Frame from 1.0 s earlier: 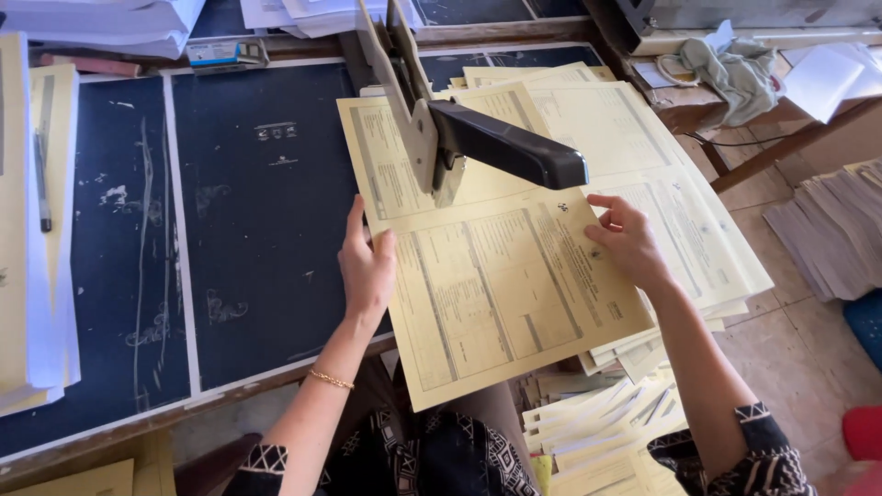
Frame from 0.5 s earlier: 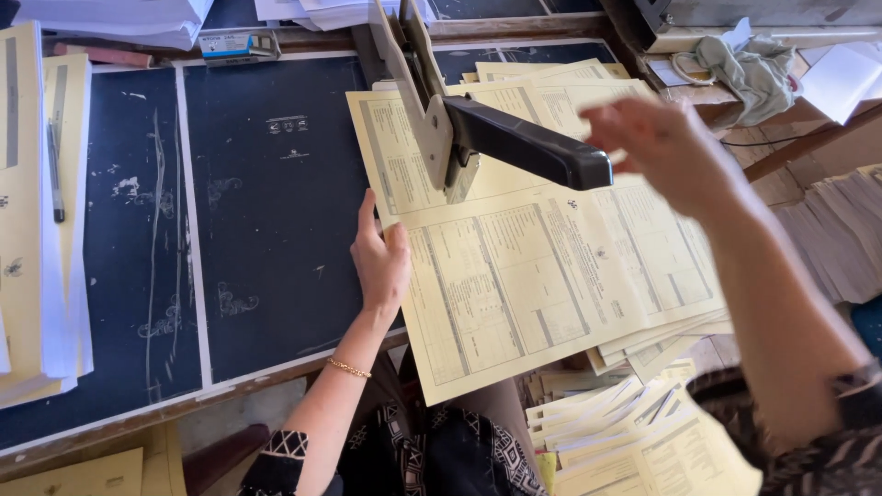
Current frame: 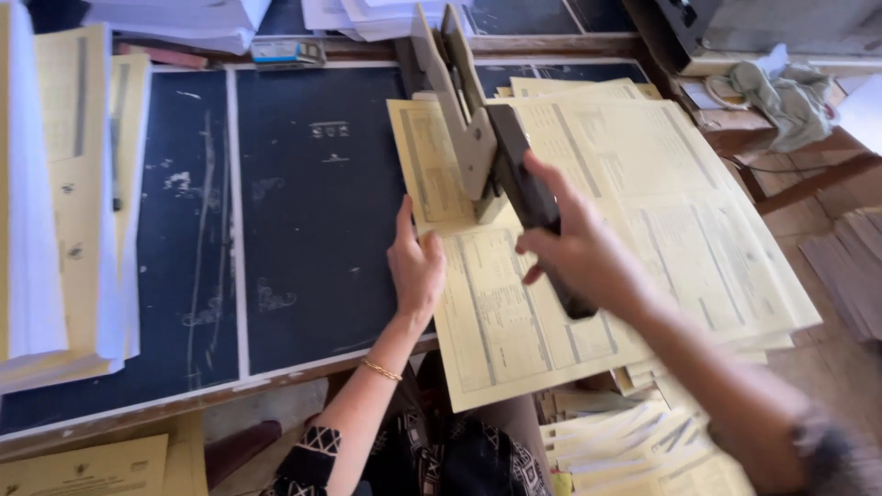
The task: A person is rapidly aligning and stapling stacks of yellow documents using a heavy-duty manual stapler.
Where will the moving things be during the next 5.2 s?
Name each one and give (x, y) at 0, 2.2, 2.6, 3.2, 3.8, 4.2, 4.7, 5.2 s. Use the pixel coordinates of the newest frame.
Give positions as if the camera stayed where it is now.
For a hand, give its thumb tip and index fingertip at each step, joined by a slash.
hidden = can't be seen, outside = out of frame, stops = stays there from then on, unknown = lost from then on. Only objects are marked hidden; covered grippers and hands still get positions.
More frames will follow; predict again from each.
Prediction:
yellow printed document set: (526, 244) hidden (660, 217) stops
black stapler lever handle: (540, 209) (582, 162) stops
thick batch of yellow and white forms: (21, 193) outside outside outside outside outside (239, 207) (256, 204)
left hand: (441, 243)/(416, 202) outside outside outside (11, 204)/outside outside (380, 194)/(361, 172) (394, 223)/(375, 184)

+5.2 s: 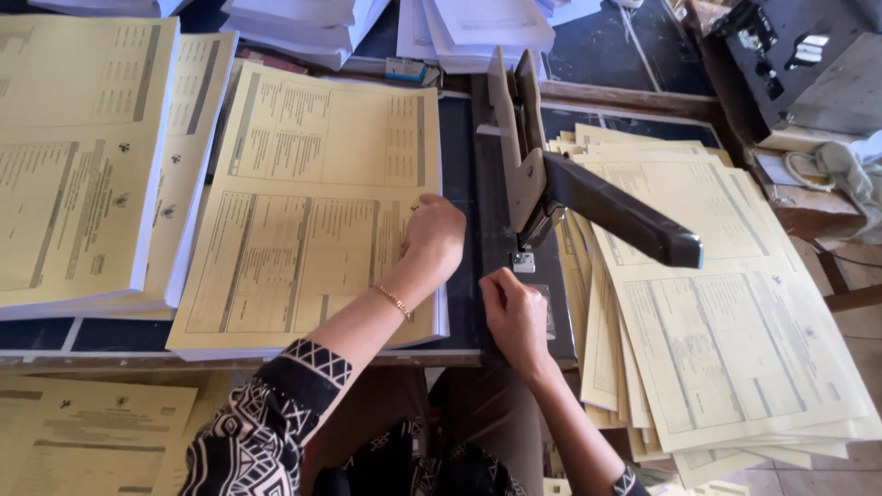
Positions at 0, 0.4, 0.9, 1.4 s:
left hand: (435, 240)/(426, 200) (457, 234)/(420, 215) (436, 250)/(419, 223) (371, 306)/(378, 284)
right hand: (483, 284)/(484, 289) (447, 299)/(444, 271) (454, 290)/(448, 275) (462, 287)/(449, 284)

